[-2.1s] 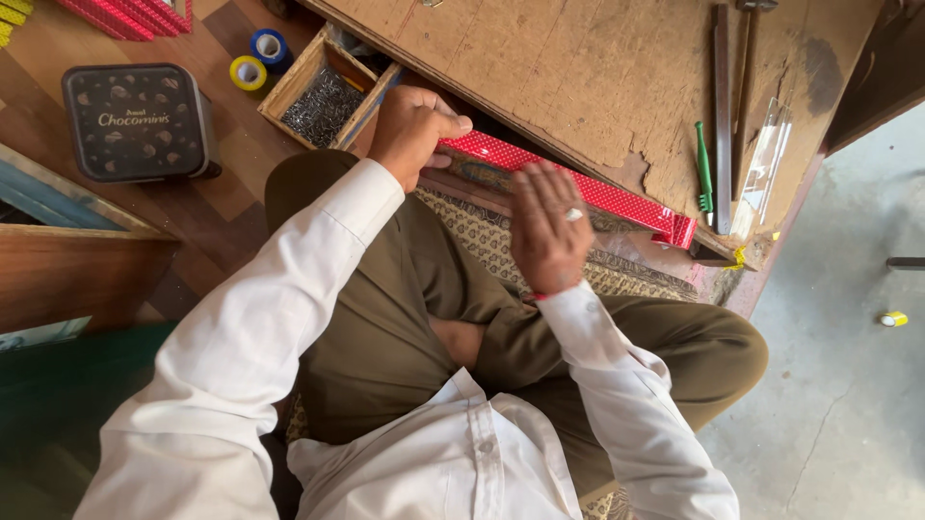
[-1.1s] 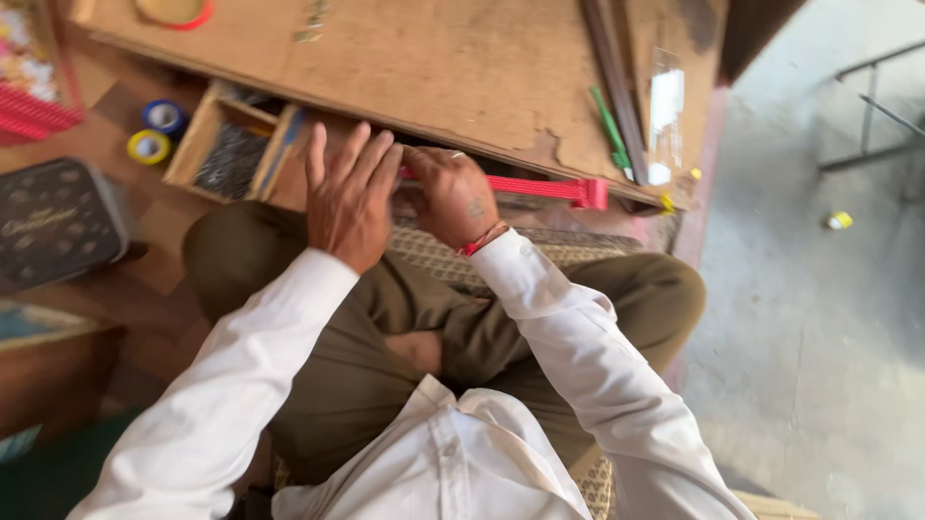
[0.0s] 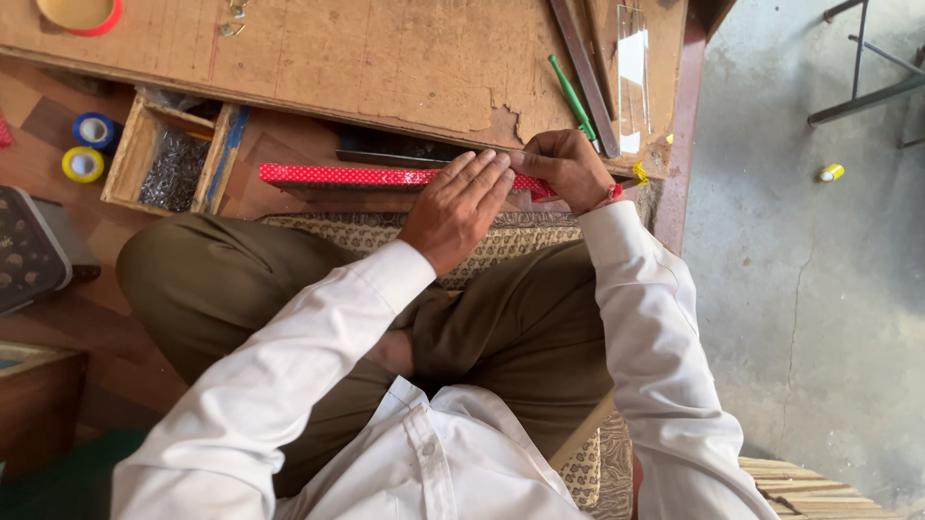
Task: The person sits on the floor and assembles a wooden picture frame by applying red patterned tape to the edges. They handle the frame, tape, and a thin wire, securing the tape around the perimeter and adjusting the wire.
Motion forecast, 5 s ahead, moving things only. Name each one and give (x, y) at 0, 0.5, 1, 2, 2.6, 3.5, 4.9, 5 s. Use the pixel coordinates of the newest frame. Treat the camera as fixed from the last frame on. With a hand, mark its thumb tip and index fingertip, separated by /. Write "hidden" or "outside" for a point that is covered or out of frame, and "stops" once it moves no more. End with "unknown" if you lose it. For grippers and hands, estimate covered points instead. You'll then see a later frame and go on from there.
red-edged picture frame with deity print: (396, 188) (390, 182) (389, 190) (403, 174) (418, 73) (407, 66) (410, 79) (410, 76)
red polka-dot tape roll: (543, 188) (543, 182) (543, 183) (545, 174) (545, 174) (462, 197) (296, 172) (293, 170)
left hand: (489, 194)/(507, 168) (492, 177)/(507, 162) (533, 190)/(532, 174) (310, 179)/(284, 150) (342, 172)/(359, 168) (460, 241)/(456, 206) (328, 171)/(316, 154) (326, 166)/(315, 152)
right hand: (513, 155)/(518, 168) (558, 154)/(535, 159) (558, 155)/(543, 158) (455, 196)/(459, 149) (503, 114)/(499, 111) (477, 145)/(466, 150) (478, 181)/(481, 173) (480, 179)/(484, 172)

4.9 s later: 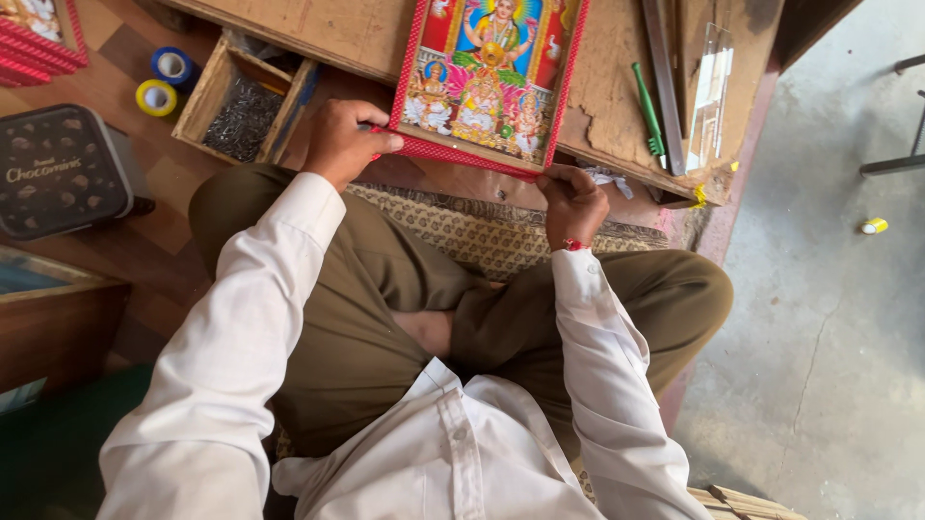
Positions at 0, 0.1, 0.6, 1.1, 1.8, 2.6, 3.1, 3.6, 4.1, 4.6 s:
red-edged picture frame with deity print: (491, 65) (491, 63) (493, 67) (490, 68) (503, 65) (511, 51) stops
red polka-dot tape roll: (373, 140) (371, 138) (371, 130) (370, 130) (403, 164) (400, 175) (414, 185) (420, 183) (431, 173) (432, 176)
narrow clear glass strip: (710, 98) (710, 98) (710, 98) (710, 98) (710, 98) (710, 98) (702, 97) (758, 15) (456, 182) (452, 193)
left hand: (399, 144)/(390, 126) (398, 139)/(389, 124) (397, 128)/(388, 120) (397, 128)/(386, 124) (419, 151)/(418, 154) (419, 155)/(418, 158) (429, 159)/(429, 160) (436, 161)/(435, 156) (445, 156)/(449, 156) (443, 156)/(453, 156)
right hand: (541, 179)/(546, 171) (543, 177)/(549, 170) (543, 172)/(548, 169) (542, 172)/(549, 169) (566, 151)/(581, 153) (613, 153)/(610, 146) (685, 143)/(705, 147) (684, 109)/(695, 97) (475, 226)/(485, 162) (471, 214)/(472, 157)

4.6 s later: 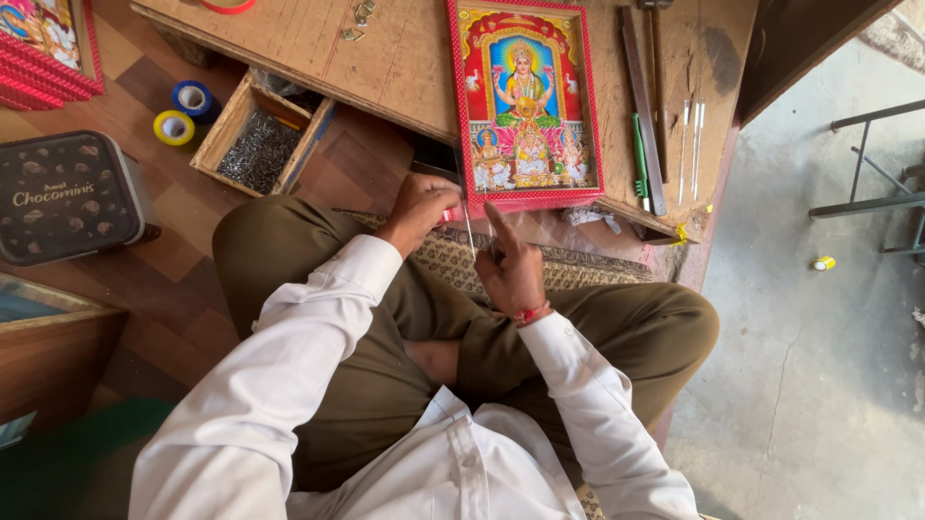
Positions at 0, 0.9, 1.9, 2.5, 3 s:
red-edged picture frame with deity print: (526, 104) (526, 104) (585, 135) (647, 139) (545, 177)
red polka-dot tape roll: (448, 215) (398, 62) (383, 75) stops
narrow clear glass strip: (470, 233) (693, 131) (691, 156) stops
left hand: (458, 197)/(466, 197) (422, 81)/(390, 31) (568, 217)/(573, 224) (521, 144)/(490, 101) (479, 153)/(432, 84)
right hand: (487, 253)/(490, 200) (655, 151)/(679, 134) (582, 223)/(573, 218) (717, 250)/(705, 213) (641, 201)/(634, 177)

